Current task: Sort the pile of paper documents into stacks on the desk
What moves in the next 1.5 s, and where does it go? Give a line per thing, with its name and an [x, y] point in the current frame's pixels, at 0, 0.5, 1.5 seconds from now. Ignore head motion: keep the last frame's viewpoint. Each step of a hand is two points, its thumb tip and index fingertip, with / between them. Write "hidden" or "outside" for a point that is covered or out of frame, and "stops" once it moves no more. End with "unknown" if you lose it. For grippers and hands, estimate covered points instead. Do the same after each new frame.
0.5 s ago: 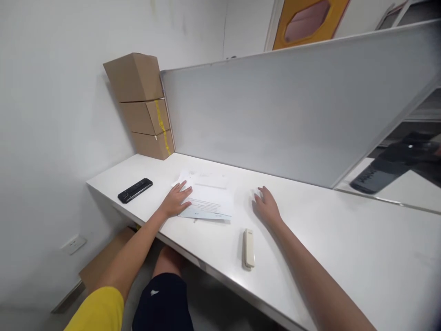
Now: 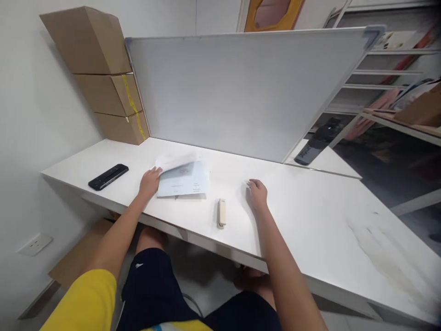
white sheets with printed text: [176, 164] [189, 261] [212, 290]
left hand: [158, 175]/[165, 167] [162, 264]/[169, 241] [185, 299]/[192, 293]
right hand: [250, 179]/[246, 177] [234, 267]/[222, 251] [253, 286]/[250, 274]

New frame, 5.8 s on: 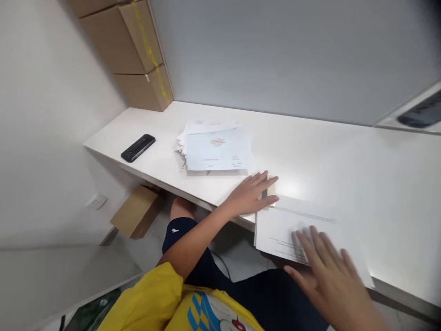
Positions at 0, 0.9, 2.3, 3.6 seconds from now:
white sheets with printed text: [307, 237] [324, 140] [342, 134] [342, 134]
light blue sheet with red stamp: [218, 150] [218, 150] [272, 247] hidden
light blue sheet with black logo: hidden hidden [225, 160] [269, 236]
left hand: [281, 198]/[279, 178] [208, 168]/[215, 156] [204, 189]/[215, 177] [233, 224]/[225, 202]
right hand: [302, 264]/[302, 238] [315, 151]/[322, 141] [314, 261]/[312, 246] [312, 256]/[329, 238]

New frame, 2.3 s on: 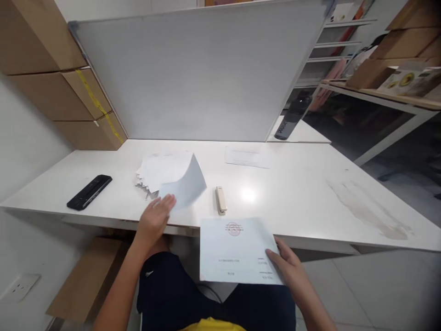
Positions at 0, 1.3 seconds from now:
light blue sheet with black logo: [185, 187] [233, 241]
left hand: [172, 217]/[180, 203] [203, 242]/[194, 225]
right hand: [263, 246]/[262, 236] [263, 244]/[270, 225]

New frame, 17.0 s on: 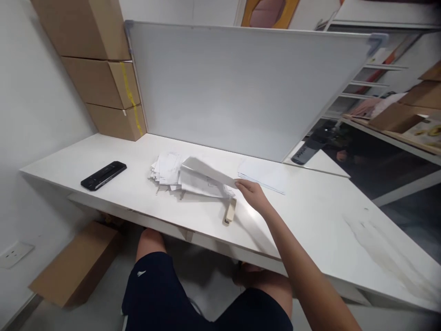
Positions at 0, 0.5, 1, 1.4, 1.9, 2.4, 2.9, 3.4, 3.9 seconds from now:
blank white sheets: [212, 174] [252, 188] [241, 238] [227, 267] [238, 217] [233, 218] [230, 271] [236, 249] [249, 254]
right hand: [237, 181]/[232, 182] [272, 207]/[269, 209] [272, 256]/[263, 255] [262, 266]/[250, 259] [291, 241]/[302, 218] [258, 237]/[254, 231] [262, 286]/[254, 276] [266, 258]/[262, 248] [282, 265]/[277, 255]

